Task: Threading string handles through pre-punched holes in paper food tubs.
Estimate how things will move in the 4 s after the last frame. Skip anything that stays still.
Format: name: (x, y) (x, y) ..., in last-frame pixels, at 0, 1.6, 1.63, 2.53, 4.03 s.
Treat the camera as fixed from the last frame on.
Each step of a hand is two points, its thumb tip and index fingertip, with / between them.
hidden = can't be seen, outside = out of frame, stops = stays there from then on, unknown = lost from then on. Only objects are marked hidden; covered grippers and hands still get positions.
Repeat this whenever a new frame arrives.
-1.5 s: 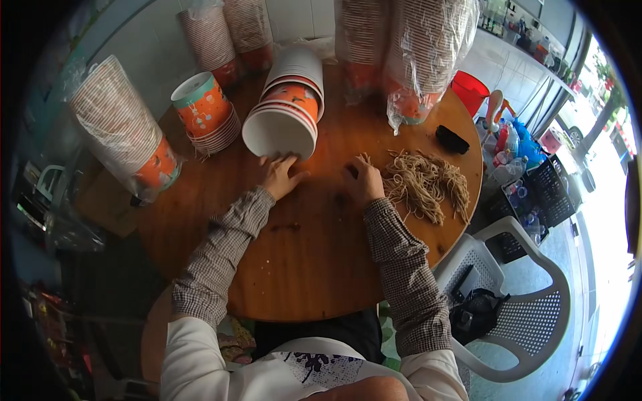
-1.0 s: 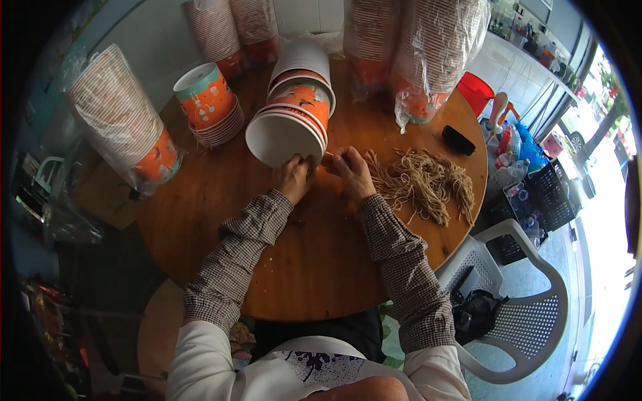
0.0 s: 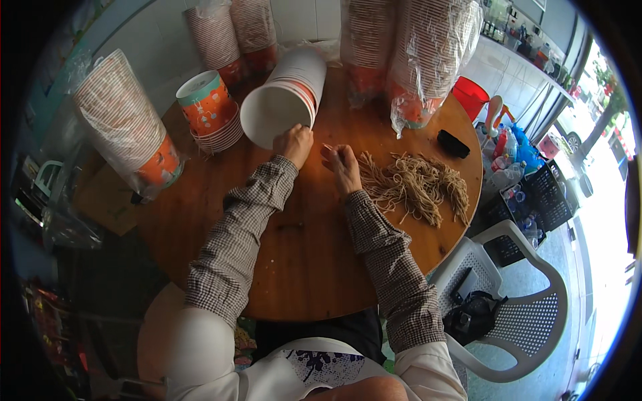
orange paper tub with teal base: (280, 112) (281, 158) (277, 160) (275, 163) (261, 167)
short stack of nested paper tubs with white outer tub: (298, 74) (295, 98) stops
single piece of twine: (335, 152) (323, 186) (320, 186) (314, 191) (320, 197)
left hand: (312, 131)/(307, 135) (285, 194)/(282, 181) (285, 194)/(282, 180) (288, 198)/(284, 179) (289, 194)/(289, 190)
right hand: (334, 148)/(331, 149) (306, 186)/(309, 186) (302, 188)/(305, 187) (290, 200)/(293, 194) (299, 195)/(300, 190)

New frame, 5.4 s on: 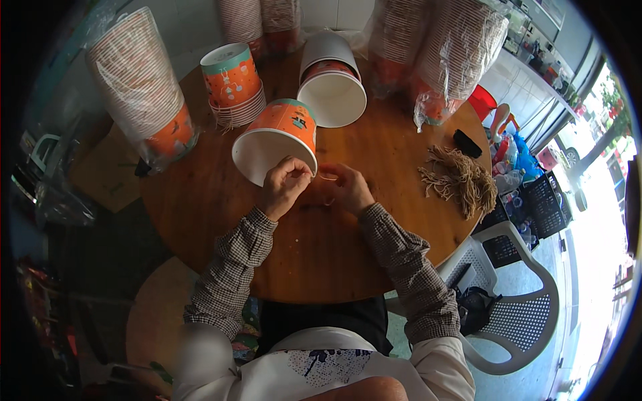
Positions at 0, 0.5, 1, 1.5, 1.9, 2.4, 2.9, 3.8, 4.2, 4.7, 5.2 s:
single piece of twine: (329, 185) (322, 187) (329, 203) (343, 197) (340, 197) (340, 196) (339, 194) (338, 200) (337, 201) (337, 200) (332, 199)
left hand: (308, 171)/(307, 174) (317, 178)/(321, 179) (314, 174)/(315, 169) (322, 177)/(324, 175) (317, 170)/(322, 170) (324, 179)/(325, 173) (321, 174)/(319, 176) (323, 177)/(328, 177) (328, 181)/(327, 177) (324, 181)/(326, 182) (322, 177)/(326, 180)
right hand: (328, 182)/(325, 167) (316, 188)/(315, 173) (327, 197)/(326, 190) (371, 172)/(369, 164) (334, 182)/(337, 175) (345, 173)/(347, 170) (347, 178)/(347, 174) (335, 183)/(338, 176) stops

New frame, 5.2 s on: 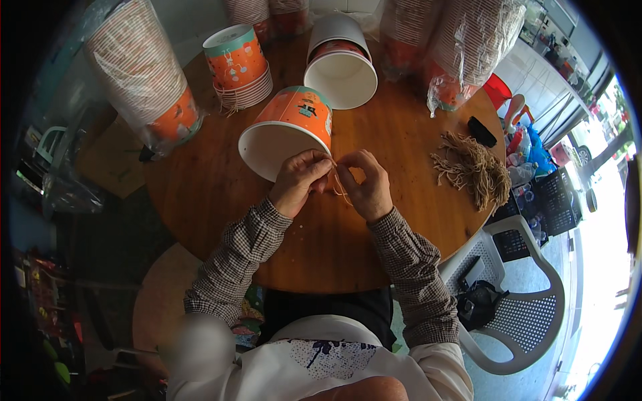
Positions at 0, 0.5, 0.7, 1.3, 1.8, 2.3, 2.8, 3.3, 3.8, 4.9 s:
orange paper tub with teal base: (287, 134) (288, 137) (287, 137) (286, 136) (278, 137) (287, 135) (298, 137) (301, 139) (330, 131) (371, 222)
single piece of twine: (339, 183) (336, 185) (339, 188) (342, 189) (338, 185) (340, 189) (334, 182) (346, 193) (333, 225) (372, 210)
left hand: (328, 160)/(333, 164) (326, 158)/(332, 162) (328, 159)/(334, 162) (334, 162)/(336, 164) (322, 157)/(321, 159) (320, 160)/(314, 166) (328, 166)/(336, 172) (348, 180)/(353, 182) (352, 178)/(354, 186) (304, 217)/(292, 206)
right hand: (343, 168)/(345, 164) (340, 169)/(345, 164) (340, 169)/(345, 163) (352, 170)/(351, 175) (347, 179)/(346, 177) (348, 171)/(347, 174) (336, 192)/(338, 180) (344, 214)/(349, 214) (330, 260)/(332, 255) (433, 215)/(433, 208)

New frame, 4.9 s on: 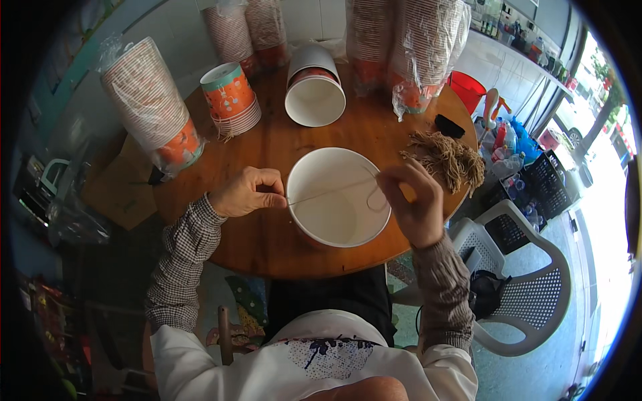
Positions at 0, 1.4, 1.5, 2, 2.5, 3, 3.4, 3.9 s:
orange paper tub with teal base: (339, 197) (289, 169) (289, 169) (289, 169) (289, 169) (289, 169) (289, 169) (291, 162)
single piece of twine: (339, 188) (316, 180) (317, 182) (310, 204) (304, 198) (305, 193) (301, 181) (317, 147)
left hand: (288, 202)/(280, 197) (316, 227)/(342, 239) (319, 235)/(340, 247) (311, 250)/(305, 250) (303, 244)/(296, 249) (304, 240)/(301, 237) (310, 222)/(307, 214) (307, 183)/(307, 173)
right hand: (387, 184)/(385, 177) (364, 198)/(353, 197) (364, 201)/(354, 199) (325, 237)/(317, 238) (314, 251)/(316, 248) (317, 246)/(320, 238) (337, 207)/(337, 208) (324, 187)/(325, 186)

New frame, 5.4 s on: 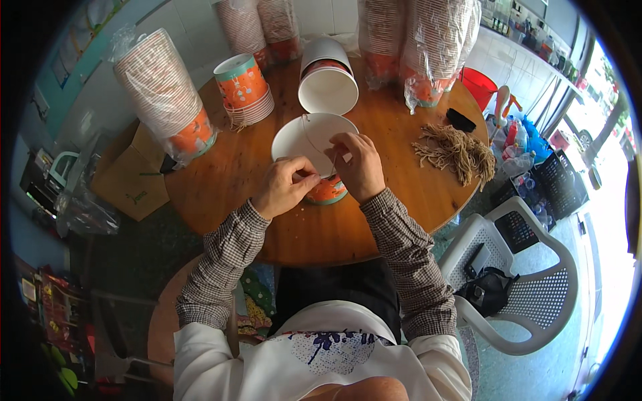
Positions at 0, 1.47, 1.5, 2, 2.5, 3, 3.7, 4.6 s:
orange paper tub with teal base: (317, 157) (313, 165) (313, 165) (320, 166) (330, 173) (330, 177) (349, 185) (347, 188)
single piece of twine: (317, 147) (316, 160) (316, 160) (319, 158) (326, 164) (323, 163) (333, 176) (331, 181)
left hand: (318, 175)/(313, 174) (320, 169)/(321, 167) (321, 169)/(322, 166) (316, 168)/(314, 168) (310, 165)/(312, 169) (312, 160)/(321, 164) (326, 170)/(332, 169) (323, 175)/(329, 170)
right hand: (331, 151)/(336, 142) (329, 170)/(324, 146) (331, 169)/(327, 148) (344, 168)/(345, 166) (340, 164)/(340, 160) (331, 178)/(321, 170) (338, 177)/(340, 171) (342, 178)/(343, 172)

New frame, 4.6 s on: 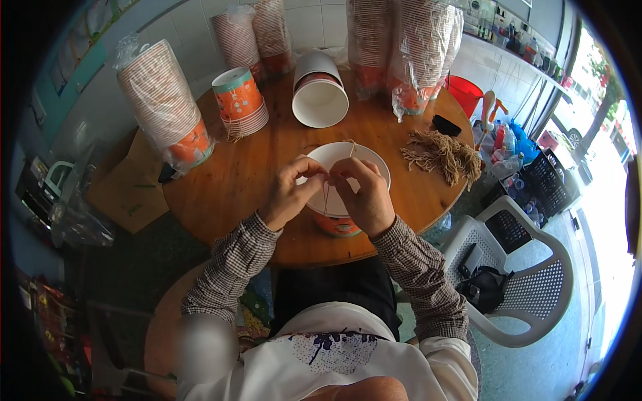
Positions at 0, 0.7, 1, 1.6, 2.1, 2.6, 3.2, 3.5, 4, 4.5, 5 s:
orange paper tub with teal base: (343, 187) (345, 189) (344, 188) (343, 191) (340, 193) (337, 179) (340, 172) (308, 155) (234, 62) (236, 90) (236, 90)
single piece of twine: (328, 181) (334, 185) (333, 184) (330, 186) (335, 181) (345, 190) (342, 201) (298, 174) (211, 90) (229, 121) hidden
left hand: (321, 176)/(325, 172) (328, 177)/(334, 176) (326, 188)/(328, 183) (311, 187)/(310, 182) (333, 189)/(329, 185) (323, 203)/(317, 201) (325, 197)/(323, 196) (294, 168)/(294, 162) (213, 83)/(213, 85) (235, 124)/(236, 129) (297, 120)/(291, 119)
right hand: (338, 178)/(339, 173) (342, 179)/(339, 173) (347, 175)/(346, 170) (349, 180)/(353, 172) (346, 174)/(348, 163) (395, 157)/(394, 152) (379, 213)/(372, 202) (376, 196)/(372, 188) (372, 200)/(368, 187) (370, 200)/(367, 183) (371, 134)/(372, 129)

